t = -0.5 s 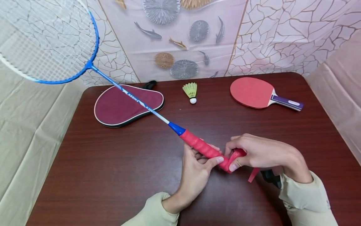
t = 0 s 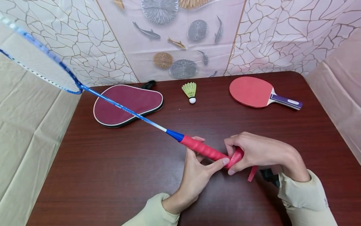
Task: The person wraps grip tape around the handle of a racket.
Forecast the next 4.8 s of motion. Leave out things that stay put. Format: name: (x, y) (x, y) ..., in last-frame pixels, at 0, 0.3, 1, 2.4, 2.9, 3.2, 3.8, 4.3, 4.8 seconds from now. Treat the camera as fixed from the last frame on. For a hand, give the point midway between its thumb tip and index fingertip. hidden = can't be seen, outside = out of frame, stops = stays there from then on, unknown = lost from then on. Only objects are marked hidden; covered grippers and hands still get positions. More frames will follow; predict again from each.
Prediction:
blue badminton racket: (124, 108) (127, 109) (121, 110) (125, 113) (120, 110) (119, 98) (130, 100) (123, 106) (120, 114)
left hand: (218, 147) (217, 149) (214, 148) (214, 147) (211, 144) (212, 144) (219, 148) stops
right hand: (234, 165) (234, 165) (232, 158) (234, 163) (229, 157) (227, 159) (234, 167) (233, 161) (231, 160)

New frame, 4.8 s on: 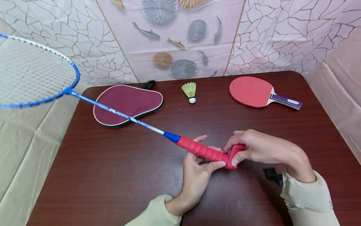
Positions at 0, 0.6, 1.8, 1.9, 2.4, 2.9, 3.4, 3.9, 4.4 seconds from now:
blue badminton racket: (120, 114) (129, 116) (122, 111) (121, 110) (120, 114) (125, 115) (119, 116) (114, 117) (110, 119)
right hand: (231, 160) (236, 166) (236, 160) (235, 159) (229, 162) (233, 165) (234, 163) (231, 163) (234, 159)

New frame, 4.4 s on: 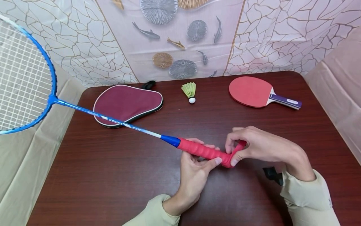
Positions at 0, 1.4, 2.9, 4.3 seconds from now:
blue badminton racket: (110, 119) (128, 103) (112, 114) (116, 119)
left hand: (215, 150) (216, 146) (214, 148) (223, 154)

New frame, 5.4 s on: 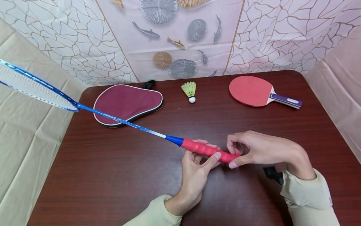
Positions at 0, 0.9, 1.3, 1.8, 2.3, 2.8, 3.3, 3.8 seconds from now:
blue badminton racket: (122, 122) (116, 123) (117, 117) (121, 109) (119, 105) (138, 123) (155, 149) (160, 153)
red grip tape: (230, 158) (229, 158) (226, 155) (222, 146) (220, 139) (232, 140) (237, 145) (236, 149)
left hand: (216, 147) (215, 146) (212, 143) (213, 135) (211, 129) (191, 124) (193, 145) (195, 149)
right hand: (236, 159) (235, 153) (233, 153) (231, 151) (232, 145) (252, 144) (260, 143) (258, 147)

